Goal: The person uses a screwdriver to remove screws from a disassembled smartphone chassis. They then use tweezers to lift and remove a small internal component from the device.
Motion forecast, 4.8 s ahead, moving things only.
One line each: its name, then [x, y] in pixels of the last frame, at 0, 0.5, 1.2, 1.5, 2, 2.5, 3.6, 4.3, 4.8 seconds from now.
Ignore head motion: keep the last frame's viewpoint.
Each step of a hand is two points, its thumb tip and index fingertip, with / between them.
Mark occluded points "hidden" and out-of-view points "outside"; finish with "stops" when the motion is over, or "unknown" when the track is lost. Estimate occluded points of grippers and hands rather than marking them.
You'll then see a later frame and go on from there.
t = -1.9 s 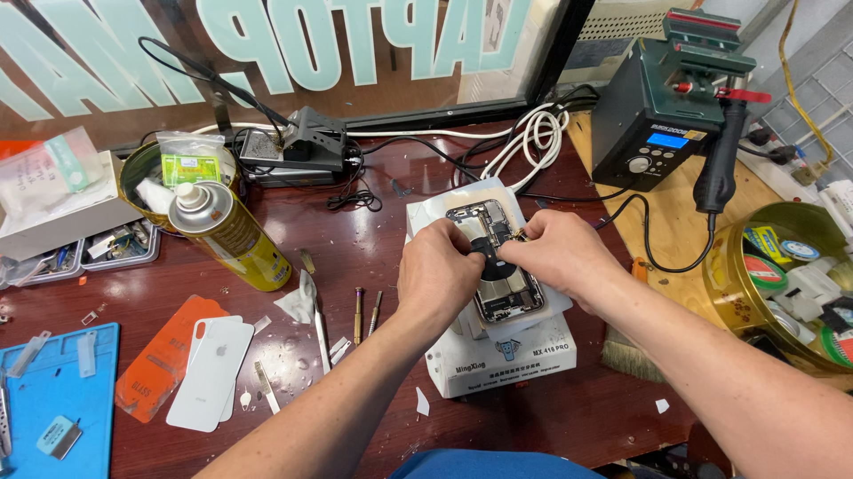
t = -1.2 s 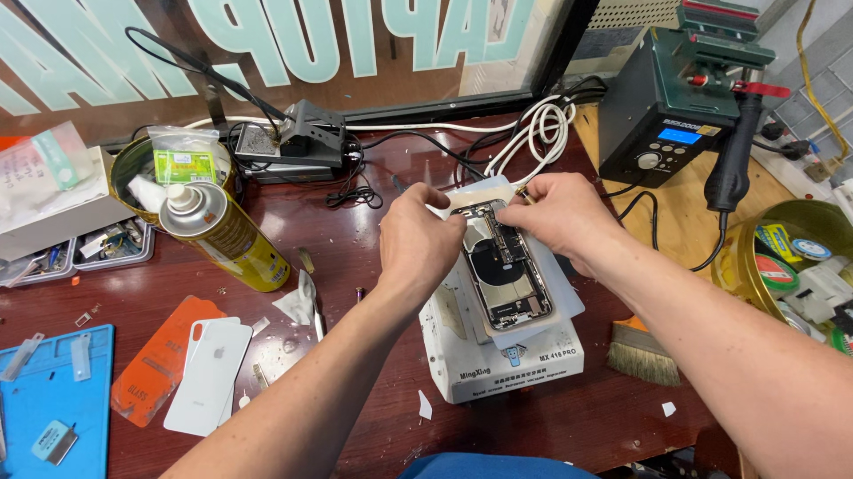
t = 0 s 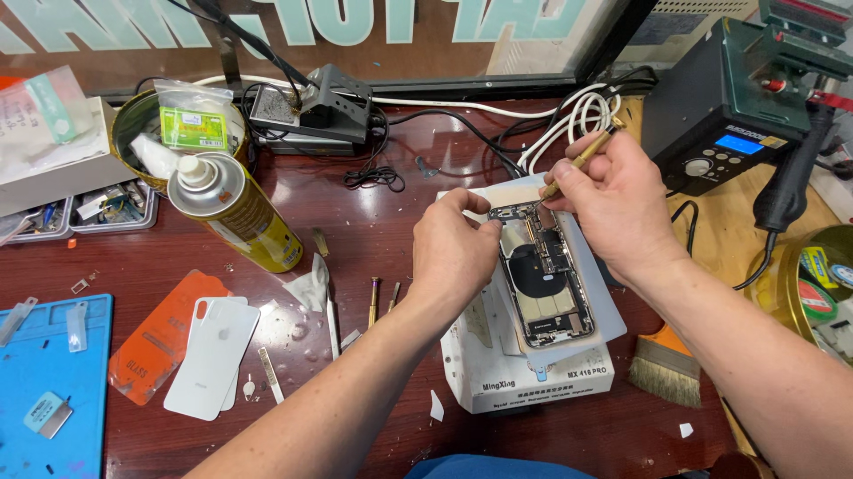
left hand: [495, 224]/[485, 210] [494, 225]/[484, 211] [496, 226]/[482, 203] [523, 228]/[480, 202] [531, 230]/[481, 202] stops

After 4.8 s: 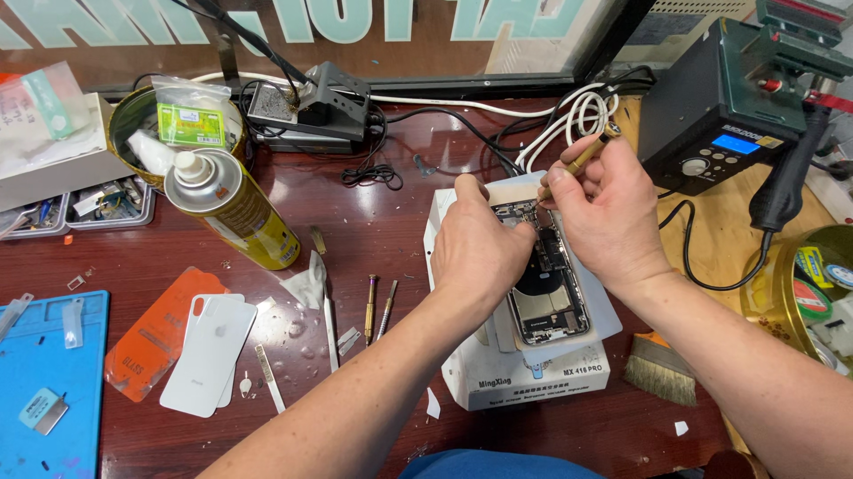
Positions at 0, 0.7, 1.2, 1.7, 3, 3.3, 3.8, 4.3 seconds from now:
gold precision screwdriver: [577, 162] [578, 168] [580, 167] [579, 168] [582, 172] [580, 170] [571, 224] [591, 221]
left hand: [527, 228]/[479, 198] [527, 228]/[477, 198] [527, 228]/[479, 198] [528, 228]/[480, 199] [529, 231]/[480, 202] [525, 231]/[479, 205] [500, 220]/[479, 199] [513, 213]/[494, 208]
right hand: [555, 170]/[565, 161] [554, 174]/[568, 168] [556, 175]/[568, 169] [554, 177]/[569, 174] [556, 180]/[571, 175] [553, 178]/[569, 174] [531, 246]/[566, 215] [556, 231]/[557, 229]

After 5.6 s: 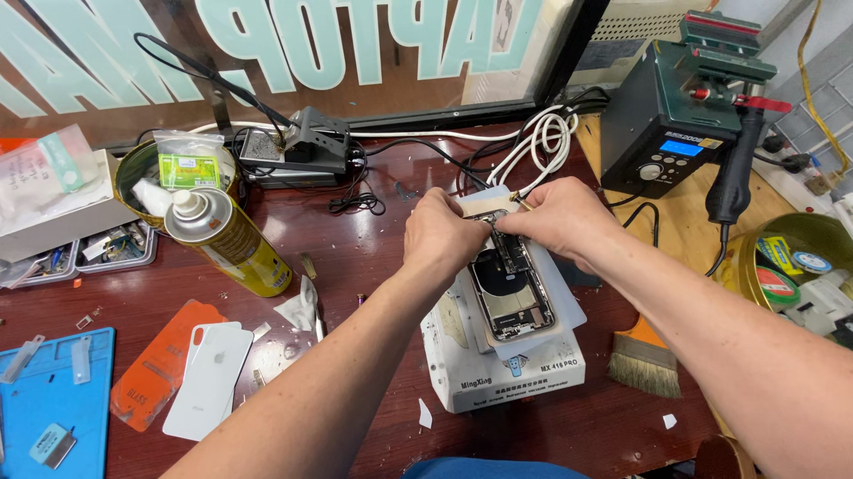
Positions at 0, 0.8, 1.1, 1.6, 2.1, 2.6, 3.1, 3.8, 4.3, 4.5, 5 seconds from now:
gold precision screwdriver: [522, 202] [549, 209] [437, 339] [254, 407] [201, 422] [201, 422] [283, 357] [127, 340] [80, 362] [40, 360] [39, 372]
small brass screwdriver with purple cap: [361, 299] [361, 299] [361, 299] [361, 299] [373, 294] [258, 315] [294, 319] [332, 323] stops
left hand: [486, 230]/[456, 216] [471, 224]/[474, 227] [409, 305]/[415, 317] [283, 385]/[277, 397] [258, 359]/[254, 363] [227, 340]/[217, 301] [171, 427]/[176, 422] [42, 411]/[53, 409] [30, 402]/[43, 399] [24, 398]/[35, 396] [54, 442]/[67, 438]
right hand: [500, 225]/[517, 234] [528, 181]/[519, 185] [413, 279]/[414, 248] [378, 341]/[380, 338] [361, 310]/[376, 311] [270, 335]/[271, 315] [301, 364]/[318, 343] [155, 334]/[198, 290] [134, 347]/[141, 349] [99, 336]/[108, 339] [93, 349]/[106, 352]

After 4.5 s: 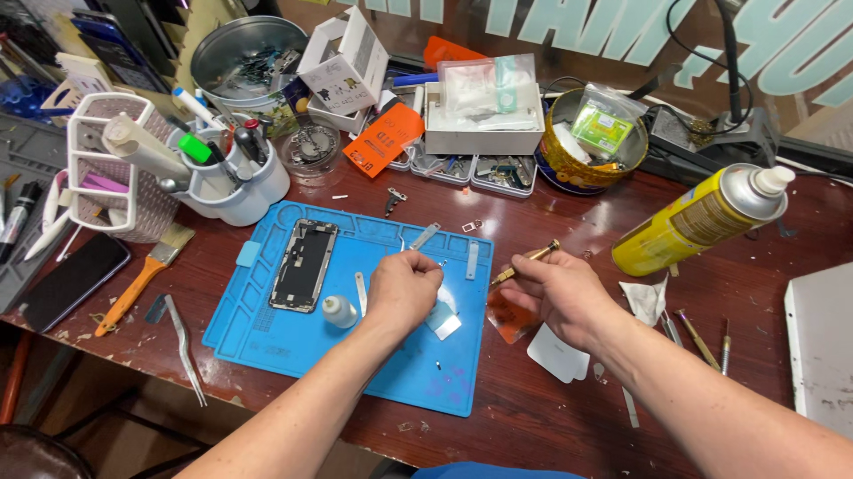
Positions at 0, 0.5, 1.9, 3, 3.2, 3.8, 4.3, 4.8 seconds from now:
gold precision screwdriver: [524, 263] [514, 271] [605, 337] outside outside outside outside outside
left hand: [437, 276]/[434, 277] [443, 321]/[442, 321] [515, 313]/[512, 311] outside/[840, 333] outside outside outside outside
right hand: [520, 256]/[520, 261] [509, 264]/[512, 270] [589, 331]/[592, 335] outside outside outside outside outside

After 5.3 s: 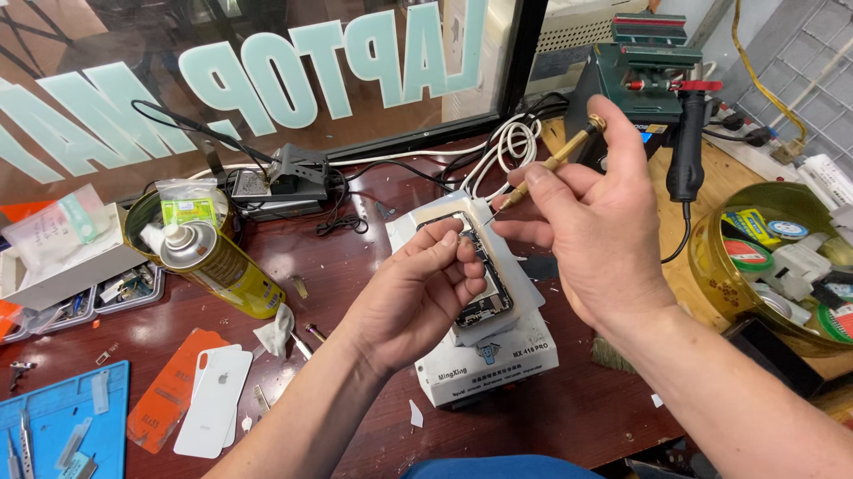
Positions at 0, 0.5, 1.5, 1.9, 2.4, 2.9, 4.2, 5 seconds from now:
gold precision screwdriver: [546, 165] [515, 178] [513, 210] [512, 211] [417, 216] [331, 339] [319, 334] [319, 334]
left hand: [448, 235]/[460, 226] [439, 238]/[456, 227] [454, 260]/[456, 255] [444, 253]/[453, 249] [393, 296]/[398, 280] [234, 405]/[229, 391] [254, 413]/[256, 400] [171, 444]/[168, 431]
right hand: [538, 172]/[587, 104] [498, 189]/[548, 107] [496, 223]/[537, 158] [502, 218]/[539, 162] [402, 227]/[409, 201] [326, 353]/[338, 341] [344, 352]/[353, 348] [250, 380]/[251, 367]

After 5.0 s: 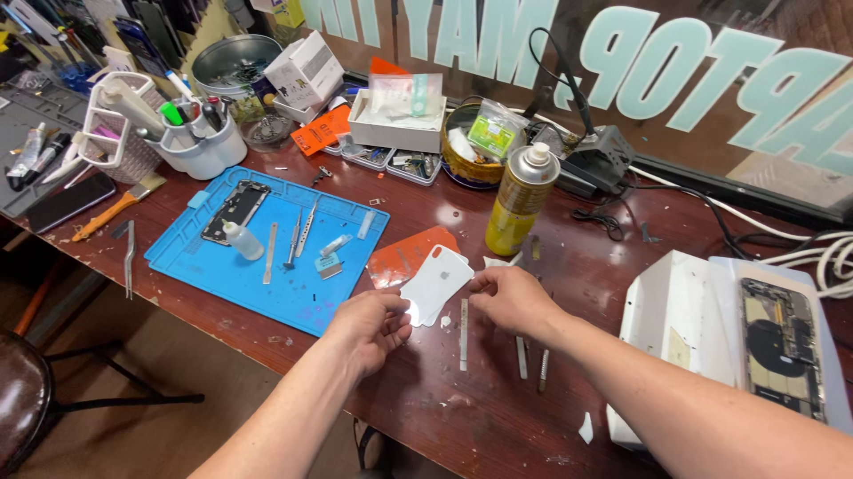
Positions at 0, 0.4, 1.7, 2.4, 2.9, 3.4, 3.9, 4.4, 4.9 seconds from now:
silver-blue precision screwdriver: [293, 239] hidden [502, 218] outside outside outside outside outside outside
left hand: [408, 304]/[402, 292] [326, 237]/[324, 227] [439, 195]/[443, 188] [740, 283]/[741, 271] [840, 296]/[839, 289] [819, 299]/[816, 290] [818, 304]/[824, 313] [785, 362]/[789, 327] [821, 376]/[785, 324]
right hand: [476, 300]/[476, 290] [350, 270]/[347, 257] [515, 199]/[498, 206] outside outside outside outside outside outside

